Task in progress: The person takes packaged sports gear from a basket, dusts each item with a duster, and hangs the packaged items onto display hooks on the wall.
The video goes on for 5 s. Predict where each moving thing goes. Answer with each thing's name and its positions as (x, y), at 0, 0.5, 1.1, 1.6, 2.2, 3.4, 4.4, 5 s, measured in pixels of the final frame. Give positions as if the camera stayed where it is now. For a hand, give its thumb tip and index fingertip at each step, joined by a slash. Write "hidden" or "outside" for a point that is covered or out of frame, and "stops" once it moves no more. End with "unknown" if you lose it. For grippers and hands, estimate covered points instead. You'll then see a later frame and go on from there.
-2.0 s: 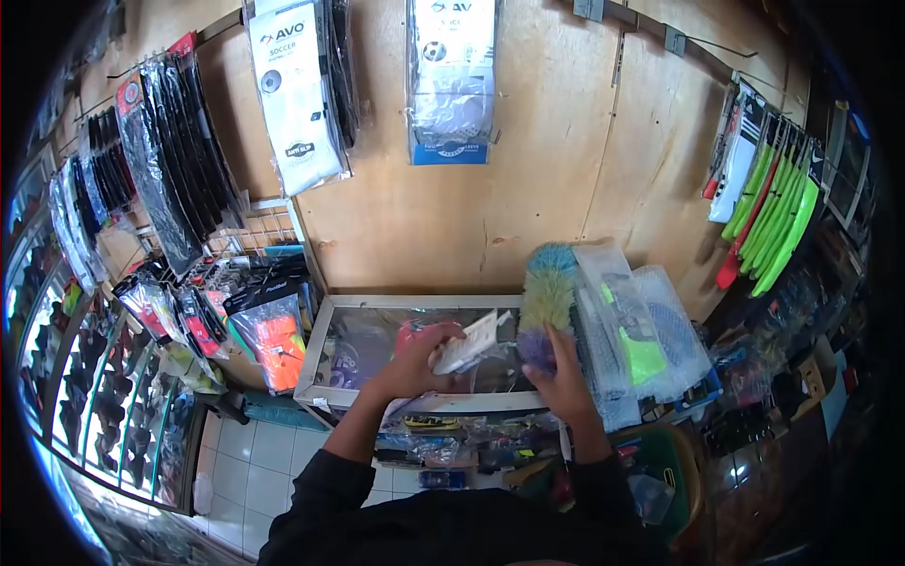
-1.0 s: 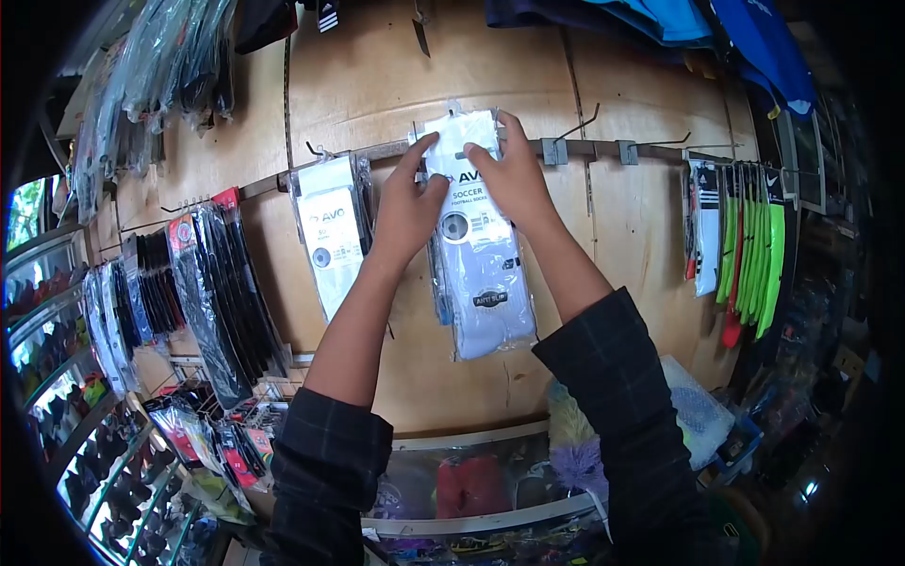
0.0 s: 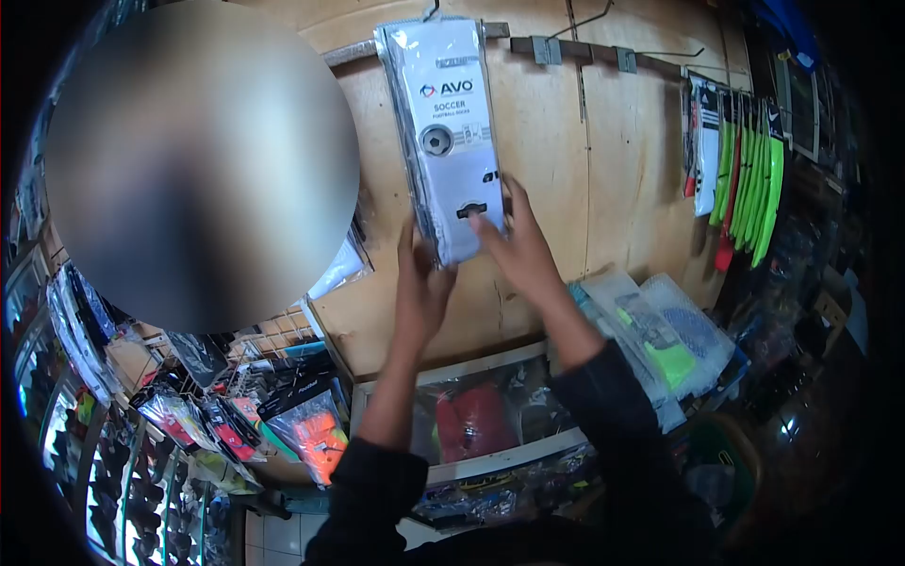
white AVO soccer sock pack: (452, 141) (455, 164) (458, 192) stops
white AVO soccer sock pack: hidden hidden hidden hidden hidden (623, 506) (460, 425) (439, 436)
multicolored fluffy duster: (576, 365) (576, 365) (576, 365) (576, 365) (576, 365) (576, 365) (407, 461) (460, 434)
left hand: (452, 268)/(412, 218) (531, 529)/(544, 525) (618, 550)/(629, 548) (651, 534)/(664, 524) (649, 543)/(653, 532) (555, 517)/(567, 503) (388, 444)/(398, 436) (403, 451)/(396, 429)
right hand: (474, 218)/(501, 176) (568, 525)/(568, 523) outside/(655, 558) (661, 550)/(661, 551) (658, 552)/(658, 555) (686, 495)/(676, 484) (471, 515)/(469, 497) (502, 496)/(496, 479)

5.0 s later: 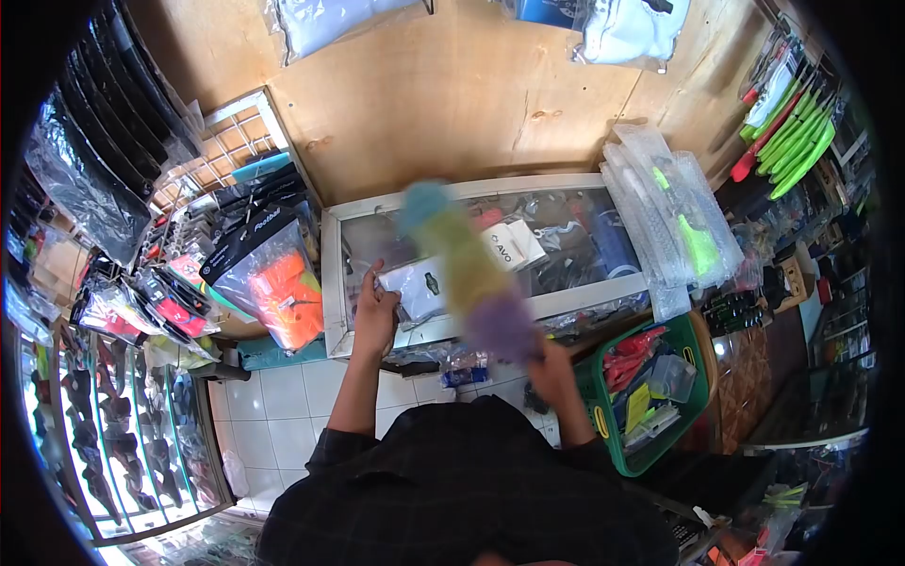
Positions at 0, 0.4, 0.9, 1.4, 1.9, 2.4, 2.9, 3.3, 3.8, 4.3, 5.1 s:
white AVO soccer sock pack: (441, 277) (449, 278) (502, 266) (502, 260) (500, 265) (502, 270) (526, 276) (539, 230) hidden hidden outside
multicolored fluffy duster: (470, 276) (498, 263) (447, 281) (475, 271) (448, 299) (596, 223) (602, 214) stops
left hand: (396, 299)/(383, 269) (399, 293)/(394, 271) (424, 340)/(443, 325) (426, 341)/(445, 324) (425, 343)/(437, 331) (492, 312)/(494, 282) (514, 326)/(511, 270) (458, 308)/(454, 209) unknown
right hand: (521, 361)/(514, 339) (546, 347)/(542, 324) (513, 365)/(505, 343) (538, 352)/(536, 332) (534, 365)/(526, 344) (627, 302)/(632, 283) (603, 296)/(634, 252) (644, 211)/(646, 68) unknown

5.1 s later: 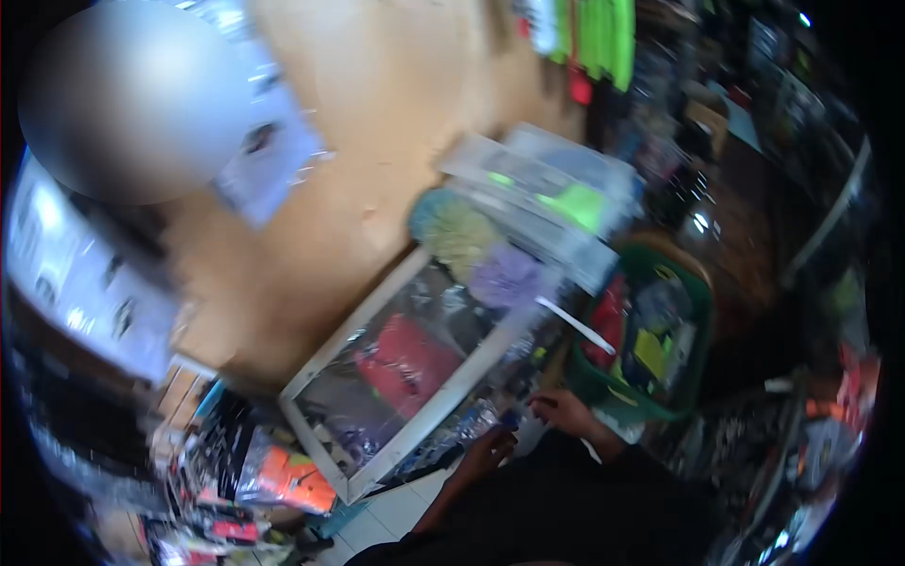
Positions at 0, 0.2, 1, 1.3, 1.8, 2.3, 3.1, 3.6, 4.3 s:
shorter white AVO sock pack: hidden hidden hidden hidden (677, 357) (655, 379) (453, 410) (393, 400) (395, 387)
multicolored fluffy duster: (477, 250) (477, 250) (477, 250) (477, 250) (477, 250) (477, 250) (477, 250) (430, 356) (412, 383)
left hand: (510, 443)/(512, 424) (547, 442)/(554, 428) (647, 391)/(647, 386) (644, 389)/(641, 385) (669, 379)/(672, 359) (631, 384)/(632, 378) (408, 448)/(402, 425) (382, 426)/(349, 415) (385, 427)/(355, 414)
right hand: (534, 406)/(530, 406) (602, 392)/(598, 395) (664, 373)/(666, 372) (656, 378)/(659, 379) (668, 366)/(667, 361) (690, 360)/(691, 355) (545, 302)/(547, 273) (506, 412)/(497, 397) (506, 419)/(487, 403)

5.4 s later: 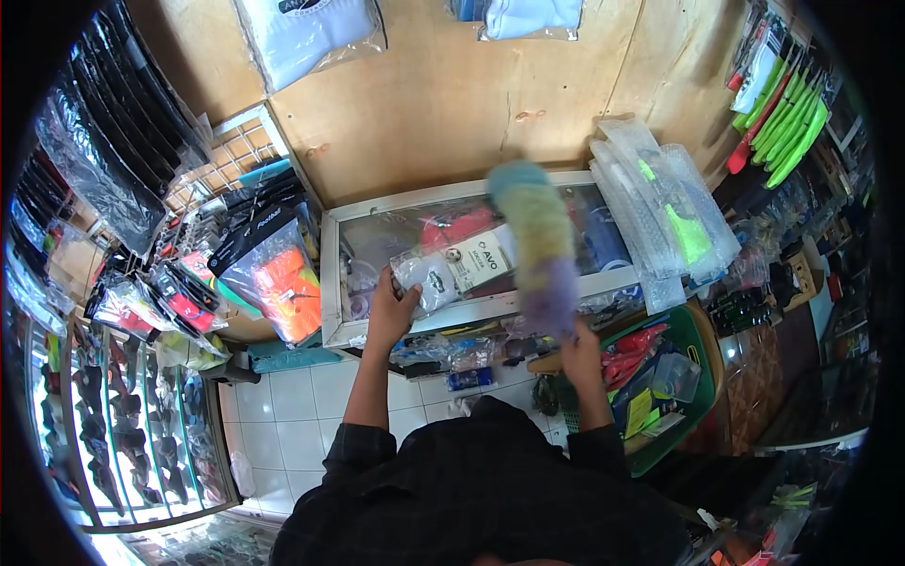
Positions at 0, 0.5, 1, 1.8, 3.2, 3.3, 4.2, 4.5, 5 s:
shorter white AVO sock pack: (455, 267) (486, 272) (482, 281) (495, 266) outside outside outside outside outside
multicolored fluffy duster: (537, 250) (431, 304) (496, 267) (591, 211) hidden hidden hidden (598, 221) (598, 221)
left hand: (418, 286)/(406, 265) (426, 324)/(440, 305) (431, 320)/(452, 303) (500, 298)/(495, 248) unknown
right hand: (565, 335)/(563, 319) (517, 365)/(511, 347) (550, 347)/(546, 326) (600, 287)/(623, 261) unknown

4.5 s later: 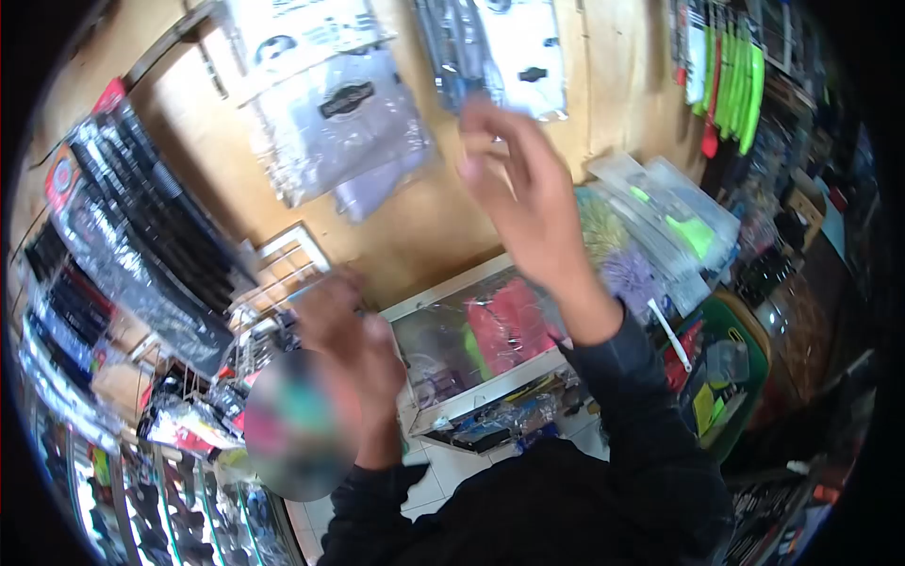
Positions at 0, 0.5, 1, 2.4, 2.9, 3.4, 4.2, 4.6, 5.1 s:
black and red AVO gear pack: hidden hidden hidden hidden (732, 404) (738, 391) (766, 378) (743, 373) (589, 349)
left hand: (381, 317)/(345, 291) (596, 444)/(600, 440) (691, 422)/(692, 418) (691, 420)/(689, 418) (696, 425)/(698, 418) (700, 416)/(697, 414) (728, 409)/(727, 403) (693, 418)/(693, 408) (522, 385)/(514, 366)
right hand: (464, 160)/(466, 117) (650, 403)/(647, 403) (734, 438)/(732, 437) (694, 429)/(695, 426) (700, 430)/(701, 428) (705, 423)/(706, 411) (770, 377)/(766, 374) (755, 361)/(749, 357) (661, 315)/(663, 300)

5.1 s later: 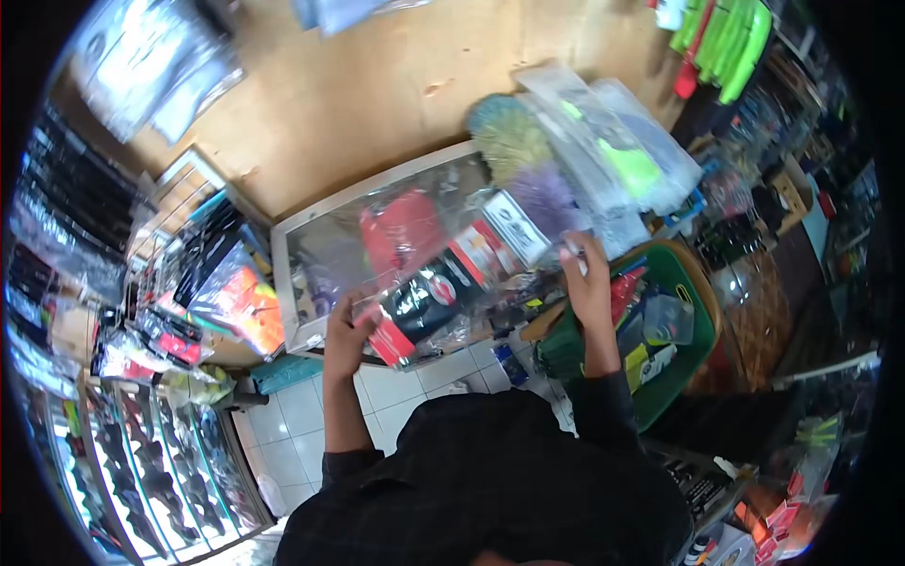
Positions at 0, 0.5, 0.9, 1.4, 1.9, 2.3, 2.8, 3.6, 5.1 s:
black and red AVO gear pack: (452, 280) (360, 253) (351, 260) (284, 274) (362, 251) (377, 243) (362, 256) (393, 267) (460, 194)
multicolored fluffy duster: (523, 170) (512, 185) (401, 271) (422, 244) (399, 266) (377, 294) (432, 241) (474, 231) (536, 150)
left hand: (375, 311)/(371, 289) (331, 286)/(301, 262) (330, 289)/(297, 269) (345, 504)/(361, 479) (357, 299)/(322, 271) (353, 301)/(328, 276) (357, 299)/(326, 270) (383, 330)/(382, 316) (469, 190)/(467, 178)
right hand: (563, 253)/(570, 236) (530, 250)/(538, 239) (471, 332)/(466, 314) (477, 309)/(471, 293) (469, 317)/(464, 306) (461, 324)/(456, 312) (491, 306)/(487, 295) (512, 312)/(513, 297) (568, 201)/(577, 155)

